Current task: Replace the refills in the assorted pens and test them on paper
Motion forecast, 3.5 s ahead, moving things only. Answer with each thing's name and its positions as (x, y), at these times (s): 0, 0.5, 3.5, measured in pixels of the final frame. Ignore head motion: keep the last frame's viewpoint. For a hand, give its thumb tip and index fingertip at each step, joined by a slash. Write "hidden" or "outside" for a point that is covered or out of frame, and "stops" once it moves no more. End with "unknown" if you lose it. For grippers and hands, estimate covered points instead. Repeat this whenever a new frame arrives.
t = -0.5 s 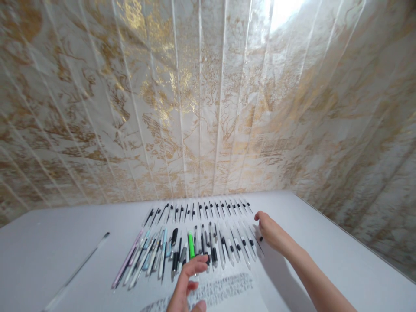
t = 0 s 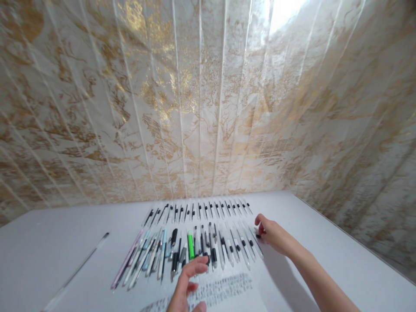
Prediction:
pen refill in clear wrapper: (77, 271) (77, 271) (210, 294)
right hand: (268, 237)/(256, 228) (265, 235)/(255, 229) (232, 267)/(237, 282)

